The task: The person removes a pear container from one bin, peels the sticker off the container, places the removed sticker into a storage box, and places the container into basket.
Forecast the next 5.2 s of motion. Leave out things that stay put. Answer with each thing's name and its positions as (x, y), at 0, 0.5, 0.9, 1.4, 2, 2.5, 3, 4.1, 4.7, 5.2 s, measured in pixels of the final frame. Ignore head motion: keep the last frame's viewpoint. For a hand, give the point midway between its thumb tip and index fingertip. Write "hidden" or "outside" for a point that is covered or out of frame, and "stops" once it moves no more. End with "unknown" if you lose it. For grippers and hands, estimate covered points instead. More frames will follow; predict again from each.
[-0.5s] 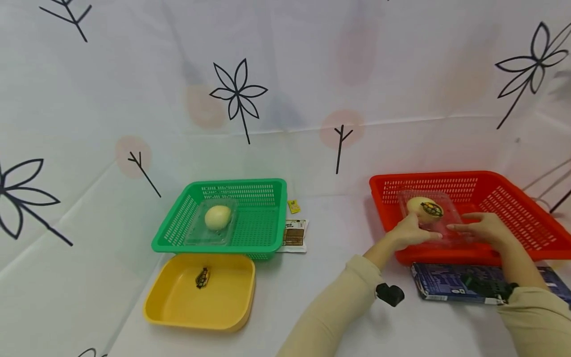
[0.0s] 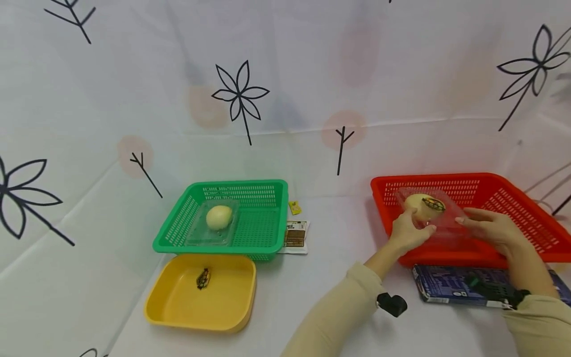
clear plastic container with pear: (432, 214) (437, 204) (430, 208) (407, 218) (377, 236) (354, 257) (342, 270) stops
dark and yellow oval sticker: (433, 203) (440, 195) (430, 198) (405, 210) (375, 228) (352, 249) (342, 262) stops
left hand: (437, 219) (435, 216) (419, 221) (390, 235) (359, 253) (337, 272) (329, 284) (350, 256) (357, 266) (363, 270)

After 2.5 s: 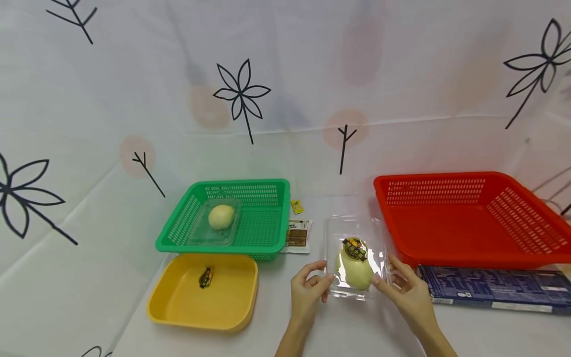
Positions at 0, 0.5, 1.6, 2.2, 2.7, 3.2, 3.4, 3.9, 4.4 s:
clear plastic container with pear: (356, 257) (344, 270) (343, 274) stops
dark and yellow oval sticker: (354, 249) (344, 262) stops
left hand: (339, 272) (331, 284) (353, 256) (360, 266) (366, 271) (366, 268) (365, 267) (356, 260) (346, 261)
right hand: (391, 269) (379, 282) stops

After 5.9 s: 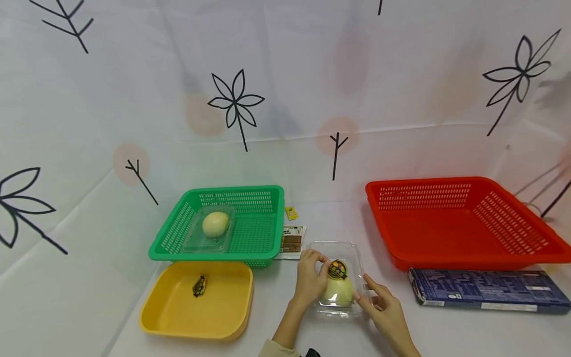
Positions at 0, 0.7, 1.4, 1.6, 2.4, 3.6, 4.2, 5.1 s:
right hand: (369, 286) (369, 286) (369, 287) (369, 287) (365, 269) (359, 248) stops

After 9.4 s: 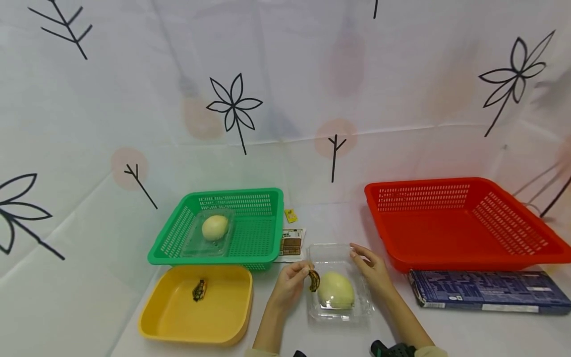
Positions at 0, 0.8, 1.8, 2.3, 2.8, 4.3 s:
dark and yellow oval sticker: (314, 281) (300, 297) (220, 288) (221, 296) (214, 292) (215, 292)
left hand: (320, 272) (299, 289) (220, 289) (224, 299) (221, 296) (221, 282)

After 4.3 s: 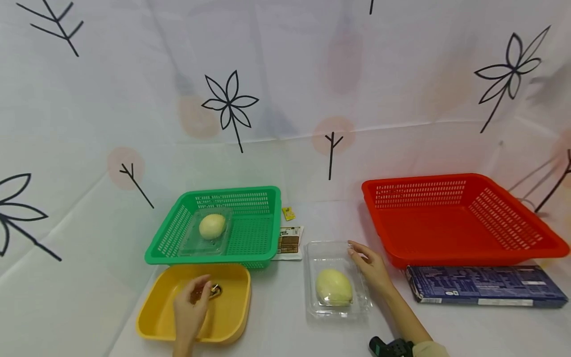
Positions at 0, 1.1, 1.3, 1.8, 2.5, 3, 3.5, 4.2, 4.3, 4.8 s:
clear plastic container with pear: (335, 280) (336, 280) (335, 279) (333, 279) (316, 245) (280, 214) (257, 205) (244, 225) stops
left hand: (219, 281) (323, 274) (322, 276) (320, 280) (299, 259) (261, 227) (238, 213) (229, 226) (230, 227) (233, 230)
right hand: (358, 248) (358, 249) (358, 248) (368, 275) (353, 254) (315, 222) (286, 213) (269, 224) stops

